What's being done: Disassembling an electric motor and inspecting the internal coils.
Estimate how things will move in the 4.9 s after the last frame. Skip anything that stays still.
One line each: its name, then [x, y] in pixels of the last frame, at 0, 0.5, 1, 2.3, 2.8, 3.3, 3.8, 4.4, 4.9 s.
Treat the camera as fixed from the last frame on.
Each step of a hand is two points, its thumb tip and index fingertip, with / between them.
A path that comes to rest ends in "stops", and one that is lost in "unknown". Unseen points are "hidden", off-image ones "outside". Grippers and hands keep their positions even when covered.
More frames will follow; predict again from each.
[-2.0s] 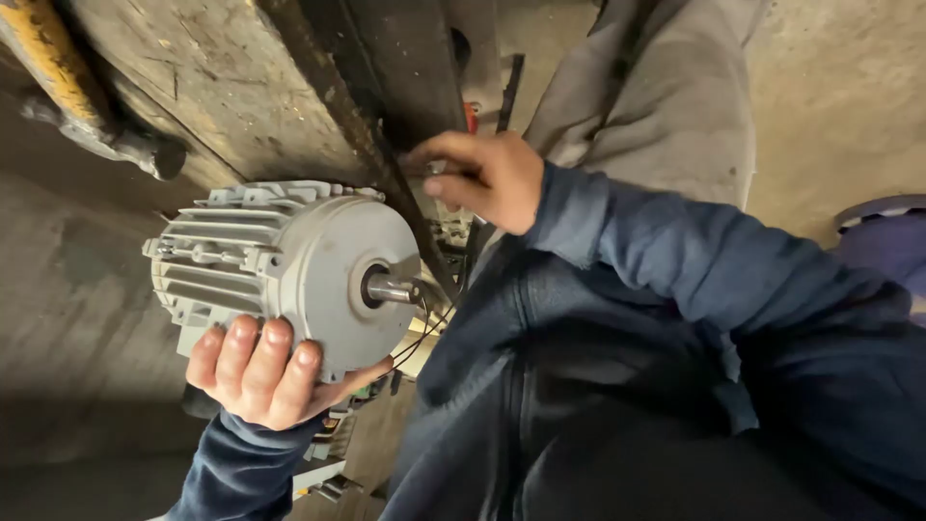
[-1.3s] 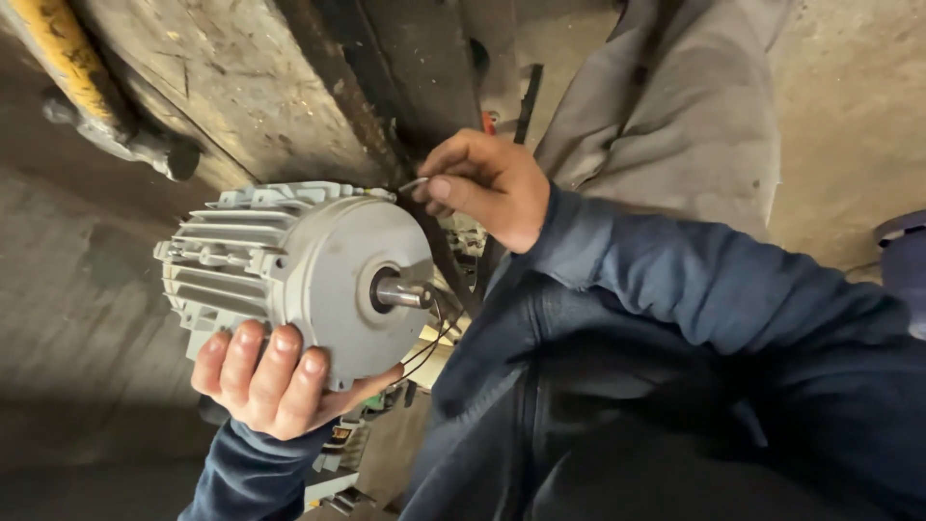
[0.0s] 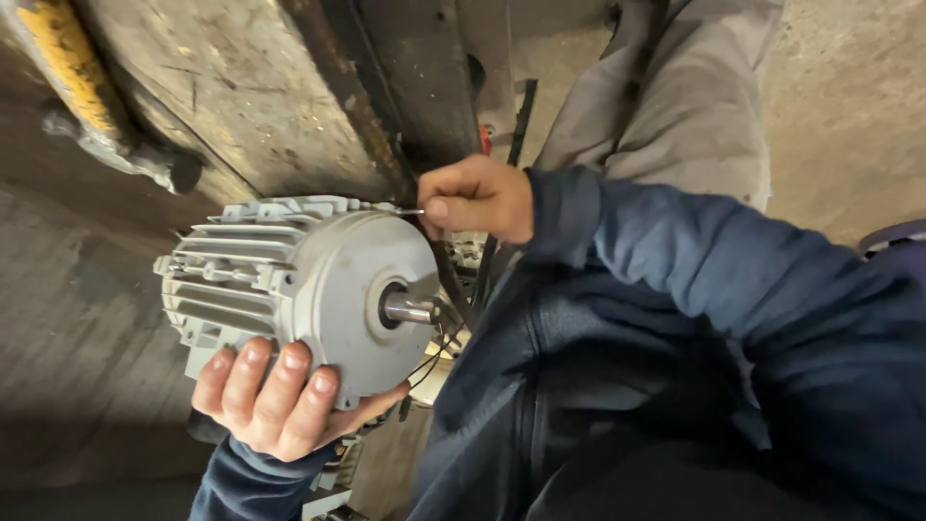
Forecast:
light grey finned electric motor: [301, 295] [296, 298] [281, 293] [281, 306] [285, 310] [277, 315] [283, 331] [343, 329] [371, 269]
small silver hex key: [414, 213] [414, 210] [415, 157] [384, 160] [401, 208] [397, 216] [394, 237] hidden hidden
left hand: [390, 378]/[323, 363] [399, 378]/[340, 373] [382, 374]/[324, 352] [385, 375]/[307, 352] [382, 382]/[302, 363] [374, 393]/[295, 373] [380, 407]/[294, 389] [413, 381]/[352, 335] [458, 363]/[398, 325]
right hand: [430, 212]/[438, 231] [434, 232]/[432, 200] [419, 155]/[432, 145] [422, 174]/[435, 169] [434, 213]/[455, 205] [432, 221]/[457, 216] [427, 238]/[448, 231] [473, 242]/[477, 228] [597, 162]/[591, 146]

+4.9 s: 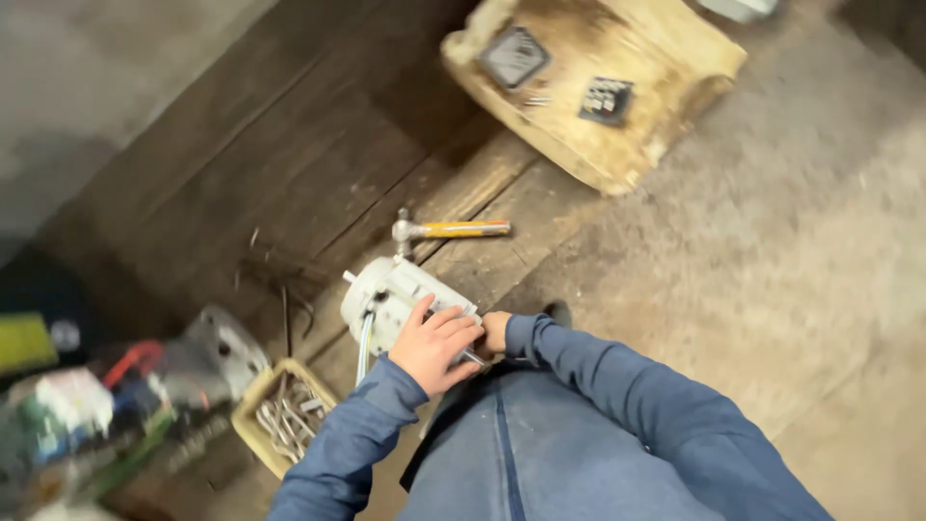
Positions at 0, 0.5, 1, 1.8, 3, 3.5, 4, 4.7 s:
light grey finned electric motor: [405, 307] [432, 259] stops
left hand: [473, 366]/[478, 329] [477, 369]/[479, 358] [522, 326]/[530, 322] [489, 304]/[514, 311] [522, 302]/[535, 301] [529, 303]/[528, 297] stops
right hand: [481, 360]/[476, 354] [499, 310]/[488, 298] [502, 320]/[499, 303] [510, 297]/[505, 298] stops

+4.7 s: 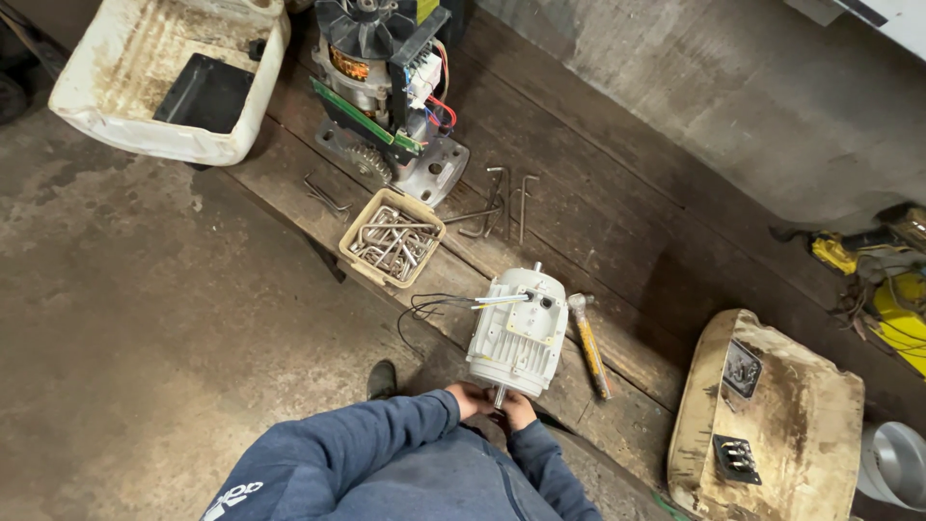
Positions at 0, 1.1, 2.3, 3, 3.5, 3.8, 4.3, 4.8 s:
left hand: [494, 408]/[495, 401] [495, 407]/[494, 406] [497, 403]/[495, 404] [495, 401]/[496, 399] [503, 410]/[503, 404] [481, 401]/[485, 402] [466, 400]/[469, 404] [453, 409]/[458, 412]
right hand: [494, 394]/[487, 389] [493, 395]/[487, 390] [494, 389]/[489, 388] [498, 389]/[493, 386] [505, 392]/[499, 387] [497, 390]/[488, 382] [495, 377]/[479, 372] [491, 378]/[484, 365]

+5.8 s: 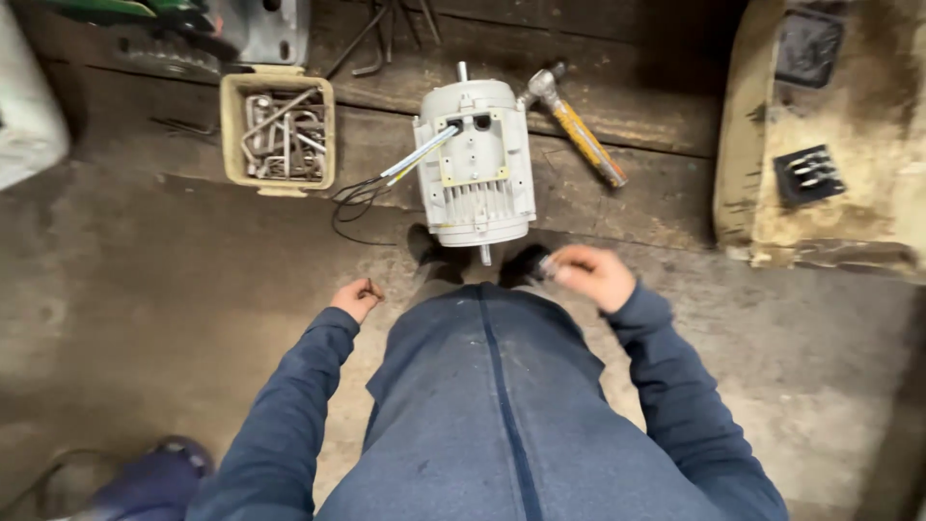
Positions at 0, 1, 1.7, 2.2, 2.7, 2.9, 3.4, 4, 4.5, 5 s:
light grey finned electric motor: [475, 164] [475, 164] [475, 164] [424, 143] [435, 139] [438, 139] [465, 138] [468, 122] [479, 135] [479, 135]
small silver hex key: [375, 294] [285, 205] [361, 211] hidden hidden hidden [542, 208] [535, 180] hidden hidden
yellow-handled ball-peen hammer: [577, 130] [577, 130] [577, 130] [577, 130] [533, 96] [546, 80] stops
small steel bolt: [547, 266] [639, 162] [607, 187] [589, 199] stops
left hand: [376, 298]/[380, 294] [298, 207]/[298, 201] [374, 204]/[381, 190] [443, 208]/[460, 197] [467, 199]/[487, 190] [471, 200]/[488, 190] [525, 218]/[539, 204] [528, 202]/[542, 192] [425, 291]/[439, 290] [402, 238]/[406, 232]
right hand: [561, 274]/[552, 267] [637, 179]/[645, 175] [604, 200]/[619, 190] [603, 199]/[622, 180] [545, 145]/[563, 121] [556, 125]/[577, 108] [572, 166]/[576, 150] [569, 230]/[575, 217] [565, 213]/[579, 198] [576, 217]/[587, 218]

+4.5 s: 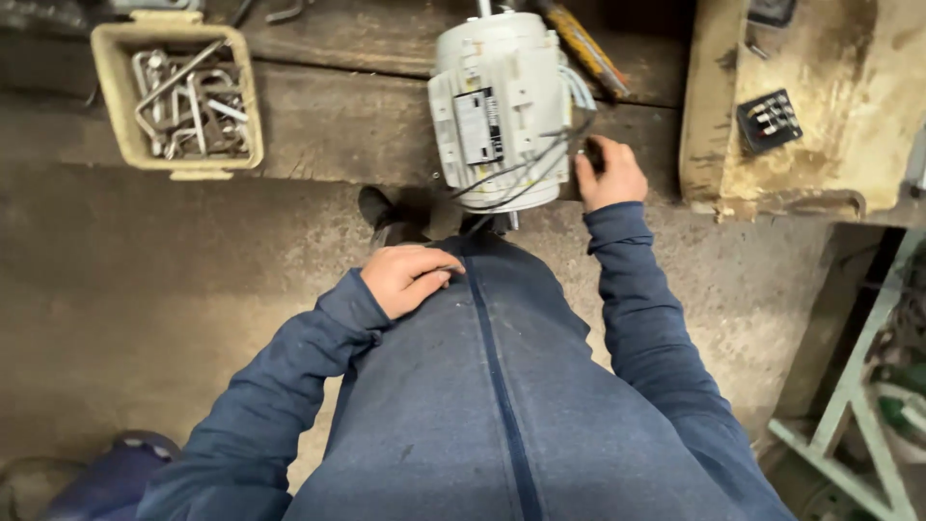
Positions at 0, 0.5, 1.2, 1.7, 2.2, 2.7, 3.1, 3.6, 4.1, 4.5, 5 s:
small steel bolt: [582, 146] [582, 146] [582, 146] [582, 146] [582, 146] [582, 146] [582, 146] [604, 130] [777, 48] [777, 40] [777, 40]
left hand: [442, 274]/[456, 269] [406, 213]/[407, 204] [439, 185]/[438, 164] [440, 213]/[439, 211] [457, 221]/[467, 233] [361, 125]/[382, 143] [358, 125]/[371, 115] [417, 209]/[424, 210] [423, 226]/[430, 222] [433, 217]/[444, 194] [430, 233]/[463, 179]
right hand: [579, 157]/[594, 138] [591, 160]/[602, 159] [504, 234]/[521, 225] [477, 259]/[477, 250] [464, 256]/[462, 232] [483, 250]/[483, 237] [491, 250]/[491, 237] [590, 140]/[612, 120] [759, 46]/[775, 36] [512, 214]/[515, 202] [457, 226]/[462, 214]

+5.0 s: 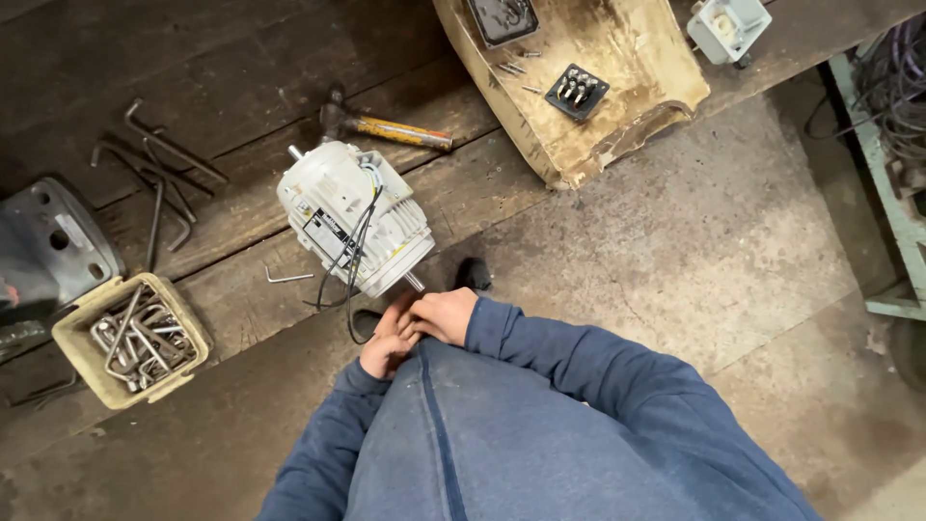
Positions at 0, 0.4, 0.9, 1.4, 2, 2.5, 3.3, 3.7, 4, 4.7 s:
light grey finned electric motor: [354, 217] [354, 217] [354, 217] [354, 217] [385, 241] [332, 263] [319, 269] [314, 276] [303, 280] [282, 298]
small silver hex key: [287, 278] [287, 278] [287, 278] [287, 278] [226, 330] [247, 295] stops
left hand: [401, 346]/[413, 292] [400, 338]/[409, 295] [384, 325]/[392, 309] [356, 298]/[343, 277] [322, 314]/[280, 291] [350, 294]/[335, 269] [350, 321]/[362, 299] [344, 320]/[356, 292] [343, 317]/[352, 288] [347, 361]/[309, 348]
right hand: [415, 330]/[416, 319] [418, 333]/[413, 322] [528, 101]/[533, 94] [465, 190]/[466, 162] [452, 218]/[445, 188] [391, 266]/[398, 210] [345, 322]/[320, 257] [340, 340]/[308, 288] [337, 344]/[302, 299] [347, 365]/[293, 347]

